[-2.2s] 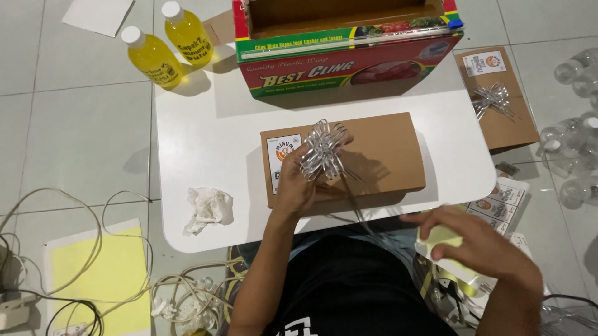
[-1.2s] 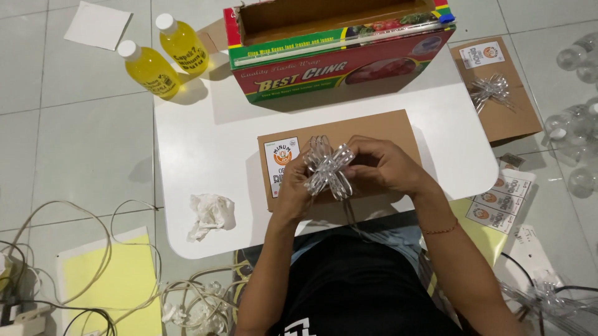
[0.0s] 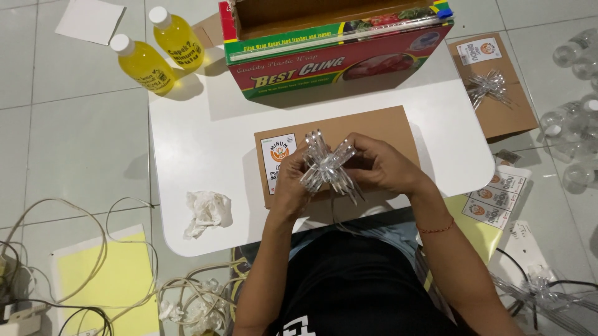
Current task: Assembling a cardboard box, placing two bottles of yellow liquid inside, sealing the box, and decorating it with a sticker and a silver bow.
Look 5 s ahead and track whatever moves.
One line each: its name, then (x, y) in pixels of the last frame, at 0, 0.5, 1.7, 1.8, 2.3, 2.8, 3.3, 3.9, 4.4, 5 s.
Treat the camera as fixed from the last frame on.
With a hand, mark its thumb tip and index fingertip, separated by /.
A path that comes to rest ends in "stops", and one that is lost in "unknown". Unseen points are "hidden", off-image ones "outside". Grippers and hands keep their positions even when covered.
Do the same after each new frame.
silver ribbon bow: (328, 165) (323, 159) (353, 165) (355, 167) (363, 162) (364, 152) (349, 148) (337, 151) (341, 141) (337, 148)
left hand: (332, 165)/(330, 154) (330, 166)/(329, 158) (348, 179)/(347, 158) (344, 180)/(349, 156) (344, 179)/(351, 165) (345, 173)/(348, 164) (341, 198)/(344, 193) (351, 212)/(356, 201) (351, 209)/(359, 203) (342, 227)/(350, 222)
right hand: (345, 174)/(340, 162) (348, 159)/(340, 149) (372, 164)/(366, 155) (376, 166)/(369, 157) (386, 158)/(380, 153) (393, 140)/(390, 139) (356, 129)/(354, 127) (332, 124)/(334, 124) (332, 121)/(333, 119) (330, 124)/(331, 119)

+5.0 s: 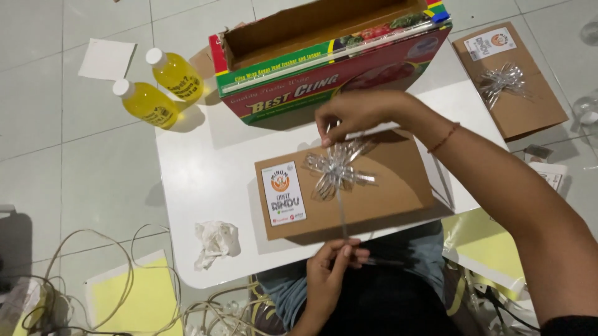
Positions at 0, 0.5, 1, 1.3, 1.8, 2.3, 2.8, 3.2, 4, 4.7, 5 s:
silver ribbon bow: (337, 168) (341, 198) (343, 198) (342, 195) (345, 175) (380, 157) (423, 207) (419, 208) (394, 192) hidden hidden
brown cardboard box with sticker: (343, 185) (346, 218) (348, 218) (346, 217) (327, 195) (326, 143) (383, 173) (375, 175) (304, 199) (372, 160) (383, 150)
left hand: (349, 249)/(357, 242) (343, 267)/(352, 263) (342, 264)/(353, 261) (339, 259)/(352, 259) (307, 251)/(312, 245) (294, 202)/(298, 177) (328, 227)/(336, 211) (322, 225)/(329, 211) (256, 292)/(261, 288) (330, 209)/(331, 201) (336, 217)/(333, 213)
right hand: (327, 146)/(329, 140) (335, 171)/(336, 171) (336, 175)/(331, 175) (334, 174)/(324, 175) (338, 151)/(327, 148) (380, 117)/(375, 111) (406, 122)/(419, 124) (402, 125)/(414, 120) (409, 128)/(405, 132) (371, 121)/(364, 117) (356, 125)/(339, 124)

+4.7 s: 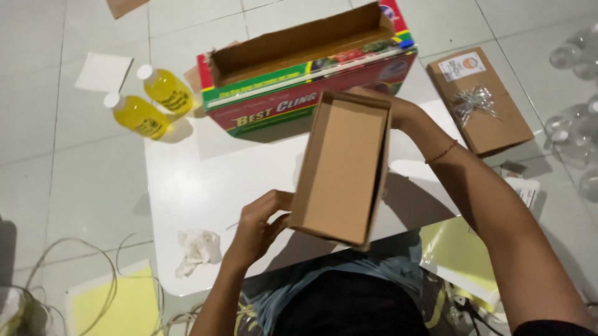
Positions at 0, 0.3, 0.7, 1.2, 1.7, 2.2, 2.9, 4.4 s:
silver ribbon bow: hidden hidden hidden hidden hidden (255, 196) (303, 144) (335, 160)
brown cardboard box with sticker: (342, 170) (345, 163) (349, 158) (341, 159) (346, 156) (320, 174) (341, 106) (327, 93)
left hand: (300, 217)/(301, 209) (304, 224)/(301, 220) (301, 228)/(294, 223) (299, 225)/(292, 207) (299, 228)/(292, 190) (294, 228)/(292, 210) (327, 165)/(319, 164) (331, 167)/(330, 166)
right hand: (343, 133)/(336, 130) (329, 138)/(312, 136) (325, 132)/(309, 116) (326, 142)/(311, 138) (321, 144)/(310, 144) (395, 245)/(399, 197) (379, 150)/(380, 139) (347, 156)/(351, 150)

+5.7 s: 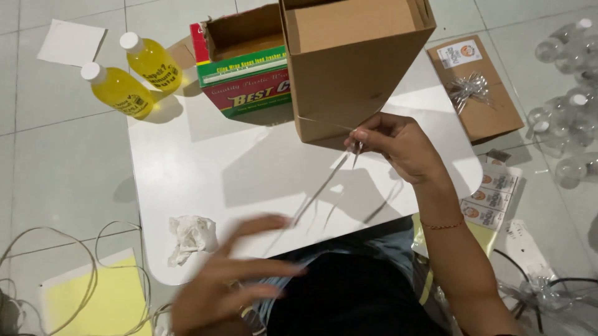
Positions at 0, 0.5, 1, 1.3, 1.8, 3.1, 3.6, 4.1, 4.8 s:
silver ribbon bow: (355, 143) (346, 138) (347, 139) (343, 150) (346, 125) (337, 125) (336, 125) (335, 126) (339, 130)
left hand: (278, 299)/(294, 273) (347, 132)/(357, 136) (347, 135)/(355, 126) (348, 132)/(351, 127) (346, 131)/(342, 135) (338, 133)/(337, 137) (337, 128)/(335, 131) stops
right hand: (359, 136)/(358, 137) (354, 140)/(353, 134) (351, 141)/(351, 137) (345, 158)/(349, 146) (354, 130)/(358, 126) (350, 120)/(350, 119) (347, 129)/(351, 122) (357, 135)/(367, 112) (376, 177)/(369, 171)

